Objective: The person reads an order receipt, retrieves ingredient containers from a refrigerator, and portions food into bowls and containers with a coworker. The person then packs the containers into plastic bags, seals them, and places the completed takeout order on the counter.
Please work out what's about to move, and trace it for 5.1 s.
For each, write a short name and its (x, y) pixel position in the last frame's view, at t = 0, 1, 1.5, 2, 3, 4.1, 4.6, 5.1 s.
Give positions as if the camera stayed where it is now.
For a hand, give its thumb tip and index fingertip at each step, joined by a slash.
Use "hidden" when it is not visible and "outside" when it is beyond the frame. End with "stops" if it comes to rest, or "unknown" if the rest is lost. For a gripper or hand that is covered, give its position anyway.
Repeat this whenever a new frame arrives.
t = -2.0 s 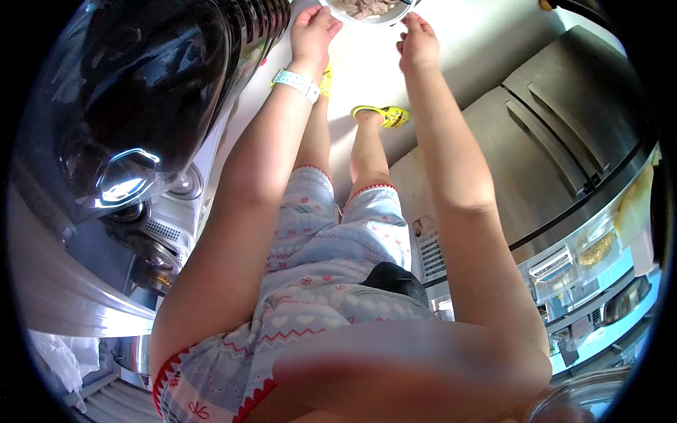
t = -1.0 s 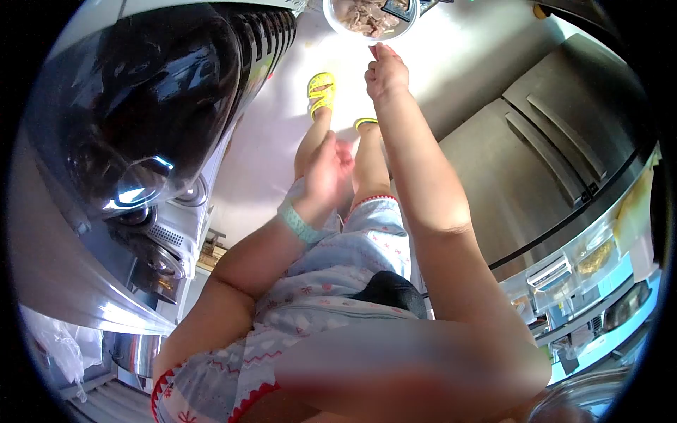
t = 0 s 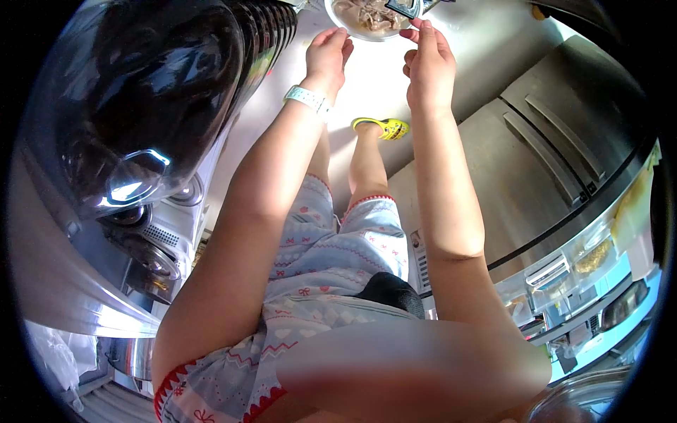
white plastic bowl of meat soup: (372, 14) (370, 15) (369, 14) (371, 14) (375, 33) (502, 304) (494, 312) (497, 327)
clear round plastic lid: hidden hidden hidden hidden hidden (468, 336) (468, 338) (476, 352)
left hand: (343, 30)/(340, 29) (342, 29)/(339, 28) (341, 29)/(340, 29) (341, 29)/(338, 27) (333, 29)/(330, 23) (518, 308)/(519, 299) (508, 312)/(508, 307) (513, 327)/(513, 324)
right hand: (427, 26)/(413, 22) (409, 11)/(405, 15) (410, 9)/(407, 15) outside/(424, 3) (415, 43)/(417, 40) (487, 320)/(488, 317) (455, 322)/(460, 322) (461, 349)/(460, 344)

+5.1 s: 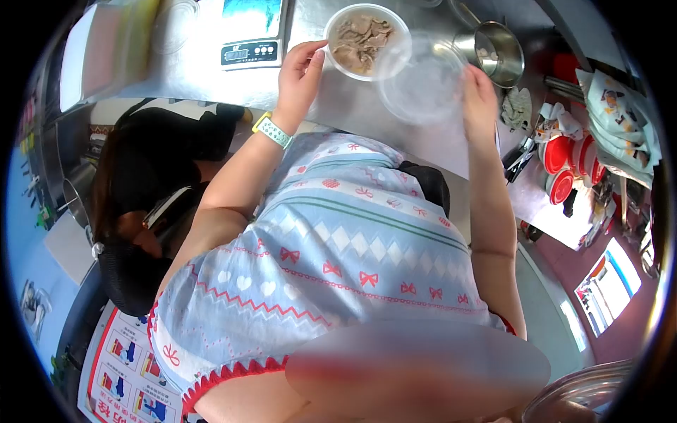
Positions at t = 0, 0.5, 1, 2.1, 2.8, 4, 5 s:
clear round plastic lid: (422, 78) (370, 41) (368, 40) (368, 43) stops
white printed plastic bag: hidden hidden hidden hidden hidden (641, 189) (507, 179)
left hand: (320, 54)/(324, 45) (341, 41)/(332, 18) (358, 46)/(342, 9) (365, 84)/(353, 34) (340, 51)/(334, 25) (572, 247)/(569, 244) (471, 165)/(469, 141)
right hand: (463, 76)/(460, 72) (407, 32)/(408, 32) (396, 25)/(396, 10) (378, 78)/(403, 35) (411, 39)/(412, 29) (629, 193)/(631, 182) (526, 174)/(519, 155)

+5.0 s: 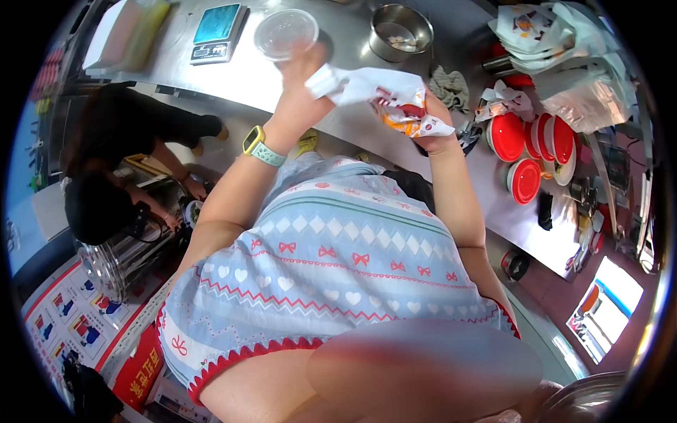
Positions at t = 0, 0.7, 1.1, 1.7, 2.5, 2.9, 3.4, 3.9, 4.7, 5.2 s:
white plastic bowl of meat soup: (287, 37) (287, 37) (287, 37) (287, 37) (287, 37) (287, 37) (287, 37) (287, 37) (292, 32) (332, 73)
clear round plastic lid: (287, 34) (287, 34) (287, 34) (287, 34) (287, 34) (287, 34) (287, 34) (287, 34) (291, 31) (331, 72)
white printed plastic bag: (386, 96) (370, 88) (355, 70) (347, 71) (350, 80) (357, 90) (351, 96) (345, 92) (327, 88) (327, 88)
left hand: (337, 86)/(313, 52) (323, 77)/(339, 86) (344, 65)/(340, 68) (294, 45)/(303, 43) (321, 103)/(324, 99) (329, 100)/(327, 94) (320, 99)/(339, 80) (314, 96)/(327, 75) (255, 30)/(258, 28) (290, 71)/(294, 68)
right hand: (410, 89)/(399, 75) (401, 82)/(397, 69) (372, 73)/(377, 71) (410, 82)/(399, 78) (353, 100)/(357, 84) (363, 106)/(364, 94) (354, 112)/(361, 89) (335, 65)/(340, 63) (324, 20)/(320, 22) (373, 70)/(371, 73)

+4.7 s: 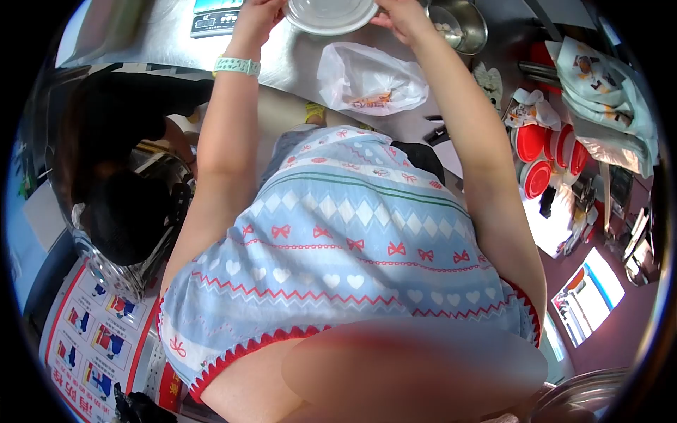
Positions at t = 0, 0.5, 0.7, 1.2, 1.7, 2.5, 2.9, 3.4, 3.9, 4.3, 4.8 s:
white plastic bowl of meat soup: (330, 8) (385, 73) (378, 84) (367, 74) (369, 39) (373, 48) (376, 46) hidden hidden hidden hidden
clear round plastic lid: (330, 7) (386, 72) (378, 83) (367, 73) (369, 38) (373, 47) (377, 44) hidden hidden hidden hidden
white printed plastic bag: (370, 80) (370, 80) (370, 80) (364, 83) (370, 46) (374, 51) (379, 52) (379, 43) (361, 45) (359, 42) (364, 44)
left hand: (281, 1)/outside (340, 68)/(341, 62) (341, 82)/(343, 76) (312, 63)/(307, 61) (321, 15)/(324, 11) (323, 51)/(313, 40) outside (373, 42)/(378, 22) (362, 1)/outside (358, 13)/outside (369, 90)/(376, 54)
right hand: outside/(367, 1) (432, 76)/(427, 77) (416, 87)/(413, 88) (411, 73)/(410, 69) (426, 33)/(418, 30) (414, 72)/(426, 62) (435, 40)/(440, 31) (436, 22)/(447, 8) (351, 45)/(348, 31) (342, 39)/(343, 20) (366, 52)/(361, 41)

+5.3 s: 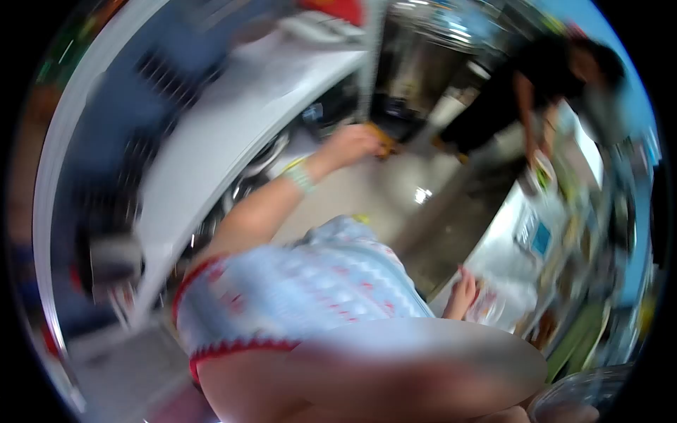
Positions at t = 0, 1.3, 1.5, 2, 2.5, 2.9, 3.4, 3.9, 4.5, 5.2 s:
rectangular plastic box of rice: hidden hidden hidden hidden (472, 420) (500, 344) (514, 329) (524, 295) (505, 295) hidden

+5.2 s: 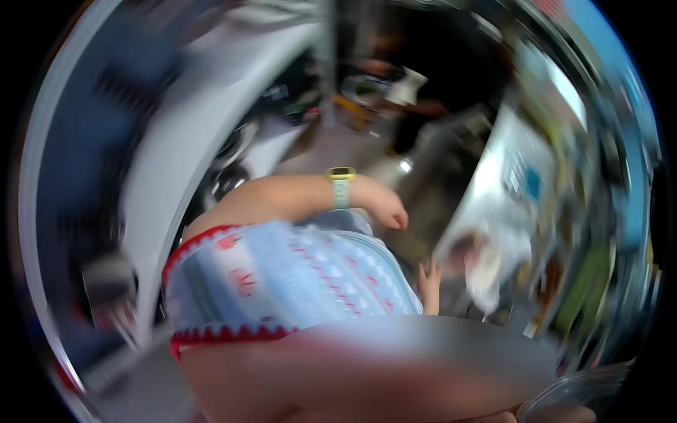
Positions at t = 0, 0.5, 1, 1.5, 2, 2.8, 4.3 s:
white printed plastic bag: (487, 264) (487, 264) (487, 264) (487, 264) (487, 264) (500, 265) (500, 263)
small clear cup of dark sauce: hidden (95, 227) (105, 213) (223, 124) (494, 275) (498, 255) (526, 257)
left hand: (398, 225)/(400, 225) (118, 177)/(112, 170) (96, 190)/(94, 185) (215, 155)/(220, 147) (473, 256)/(490, 259) (522, 239)/(524, 242) (529, 241)/(526, 239)
right hand: (419, 266)/(431, 257) (409, 215)/(415, 214) (391, 205)/(396, 205) (423, 230)/(424, 226) (490, 283)/(496, 285) (500, 266)/(502, 276) (591, 309)/(590, 314)

